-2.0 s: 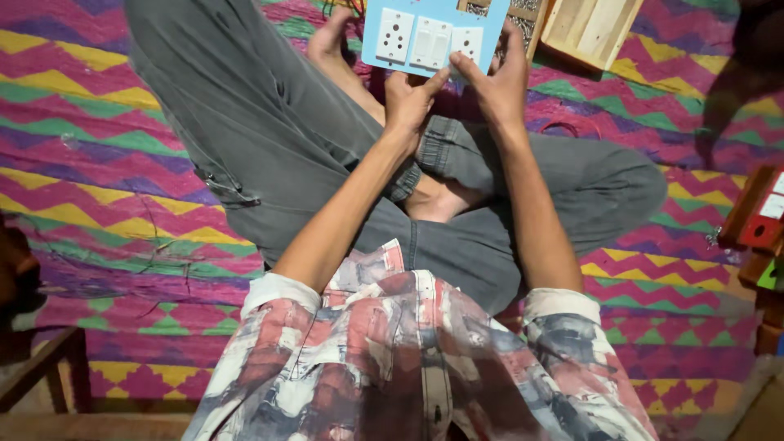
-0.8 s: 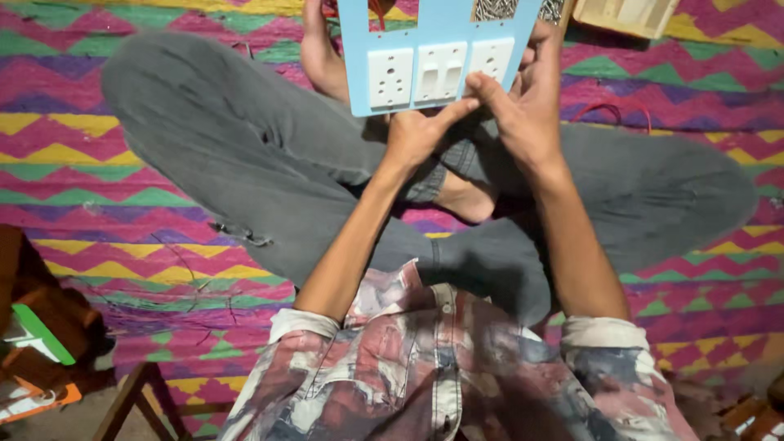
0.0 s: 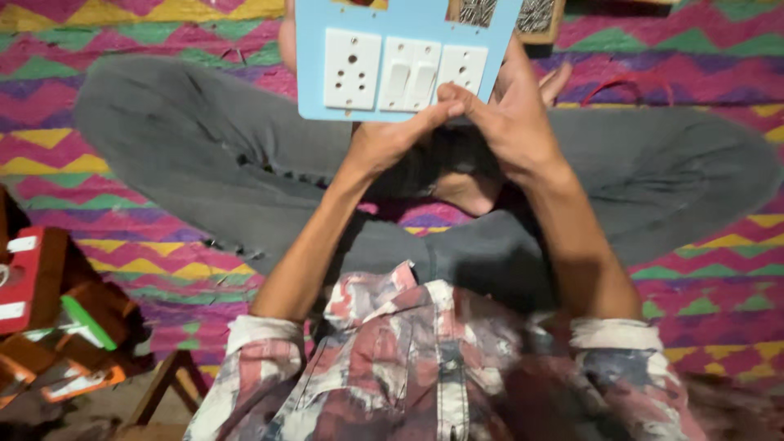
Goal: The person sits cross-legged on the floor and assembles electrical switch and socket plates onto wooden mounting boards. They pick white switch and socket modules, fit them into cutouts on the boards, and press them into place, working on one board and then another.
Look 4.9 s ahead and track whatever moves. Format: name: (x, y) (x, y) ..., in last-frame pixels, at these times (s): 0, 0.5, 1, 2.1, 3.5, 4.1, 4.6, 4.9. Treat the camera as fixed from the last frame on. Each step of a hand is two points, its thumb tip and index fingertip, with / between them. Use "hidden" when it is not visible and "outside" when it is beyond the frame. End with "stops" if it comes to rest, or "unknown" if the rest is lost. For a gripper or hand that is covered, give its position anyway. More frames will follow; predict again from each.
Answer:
blue and cream switchboard plate with white sockets: (404, 32) (385, 5) (399, 18) (312, 5) (333, 2) (353, 10) (363, 22) (363, 22)
small metal screw: hidden hidden hidden hidden hidden (440, 3) (419, 27) (421, 32)
left hand: (453, 111)/(450, 87) (429, 70)/(427, 49) (442, 81)/(438, 52) (374, 52)/(359, 29) (390, 59)/(385, 34) (406, 66)/(401, 45) (414, 73)/(409, 52) (411, 73)/(410, 52)
right hand: (444, 92)/(467, 33) (445, 43)/outside (456, 65)/(473, 11) outside outside (441, 4)/outside (419, 35)/(429, 22) (427, 39)/(433, 29)

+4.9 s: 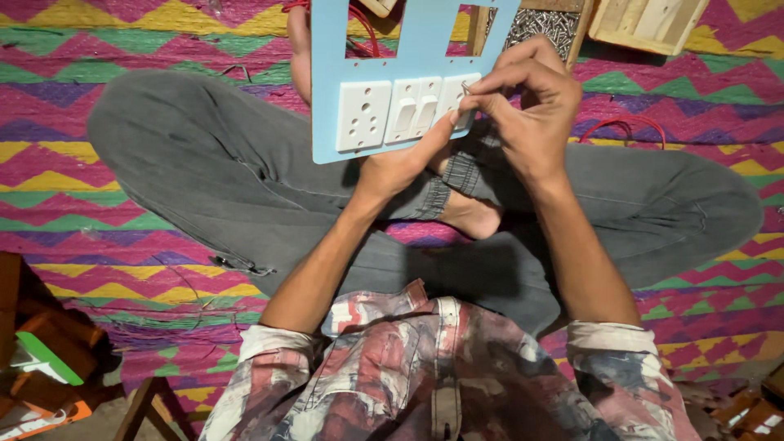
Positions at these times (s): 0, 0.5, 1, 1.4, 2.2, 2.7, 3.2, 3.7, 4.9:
blue and cream switchboard plate with white sockets: (404, 67) (413, 71) (401, 65) (410, 69) (492, 36) (451, 101) (333, 81) (371, 94) (386, 96)
left hand: (450, 123)/(450, 102) (455, 123)/(456, 104) (451, 118)/(448, 97) (455, 124)/(453, 105) (495, 155)/(503, 90) (481, 185)/(491, 110) (265, 82)/(316, 25) (299, 92)/(368, 33) (329, 93)/(372, 33)
right hand: (470, 92)/(480, 86) (464, 99)/(482, 42) (477, 81)/(474, 37) (467, 93)/(478, 51) (579, 32)/(564, 20) (544, 54)/(517, 61) outside outside (406, 61)/(411, 41)

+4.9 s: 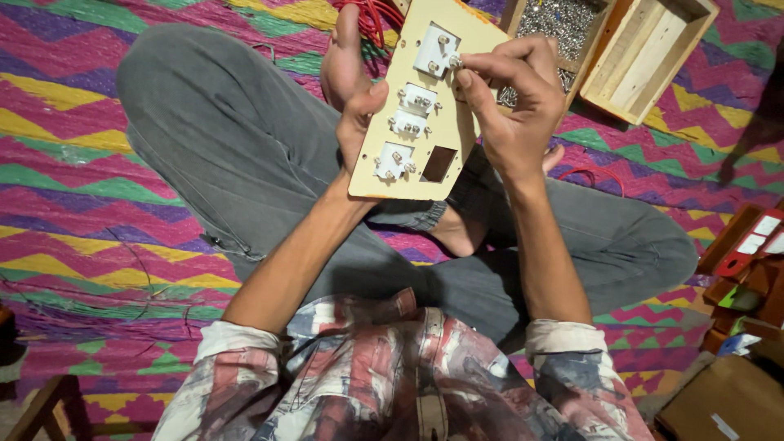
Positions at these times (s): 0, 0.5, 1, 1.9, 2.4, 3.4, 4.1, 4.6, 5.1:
blue and cream switchboard plate with white sockets: (429, 104) (432, 101) (433, 102) (434, 110) (372, 77) (253, 58) (254, 47) (262, 43) (265, 34)
left hand: (381, 89)/(425, 46) (385, 94)/(432, 71) (383, 88)/(429, 75) (380, 84)/(428, 51) (287, 66)/(344, 25) (141, 85)/(189, 25) (140, 72)/(191, 7) (159, 68)/(204, 9) (171, 53)/outside
right hand: (459, 76)/(469, 60) (463, 74)/(471, 60) (465, 73)/(469, 57) (453, 94)/(493, 50) (577, 37)/(567, 24) (392, 151)/(396, 110) (402, 144)/(429, 124) (431, 86)/(438, 80) outside/(463, 2)

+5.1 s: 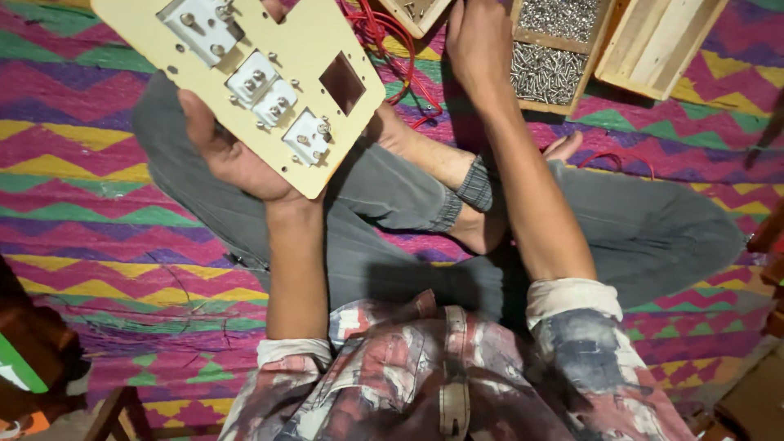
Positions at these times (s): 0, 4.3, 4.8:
blue and cream switchboard plate with white sockets: (263, 67) (427, 93) (422, 94)
left hand: (181, 98)/(227, 25) (377, 81)/(397, 24) (373, 83)/(418, 41)

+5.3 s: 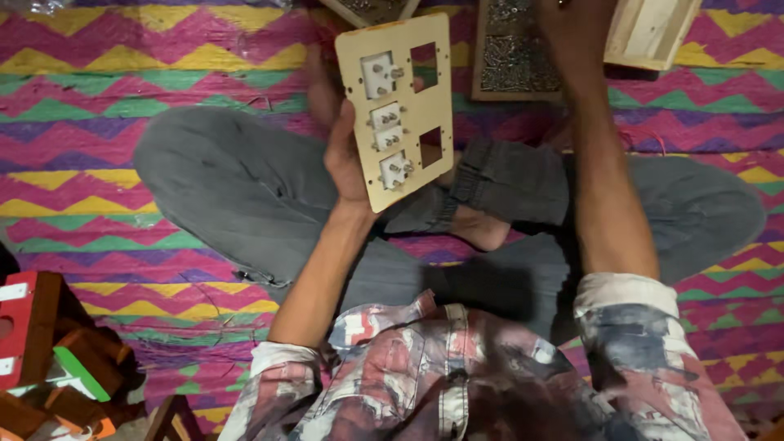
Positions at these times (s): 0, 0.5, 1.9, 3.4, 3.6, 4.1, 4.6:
blue and cream switchboard plate with white sockets: (399, 110) (402, 112) (414, 117) stops
left hand: (345, 106)/(379, 67) (345, 105)/(392, 65) (354, 112)/(395, 74) (361, 113)/(395, 69) (360, 114)/(397, 69) (357, 114)/(397, 75) (351, 110)/(396, 72)

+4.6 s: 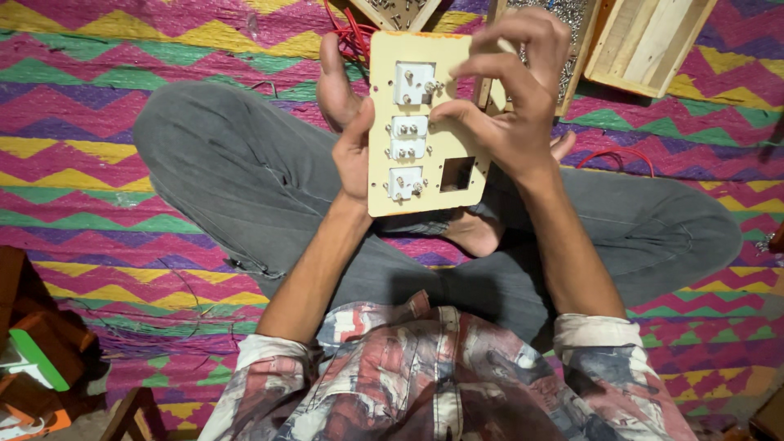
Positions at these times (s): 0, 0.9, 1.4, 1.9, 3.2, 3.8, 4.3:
right hand: (433, 118)/(457, 77) (430, 120)/(441, 81) (428, 118)/(438, 85) (430, 119)/(444, 95) (436, 104)/(440, 83) (436, 109)/(455, 91) (439, 101)/(448, 85)

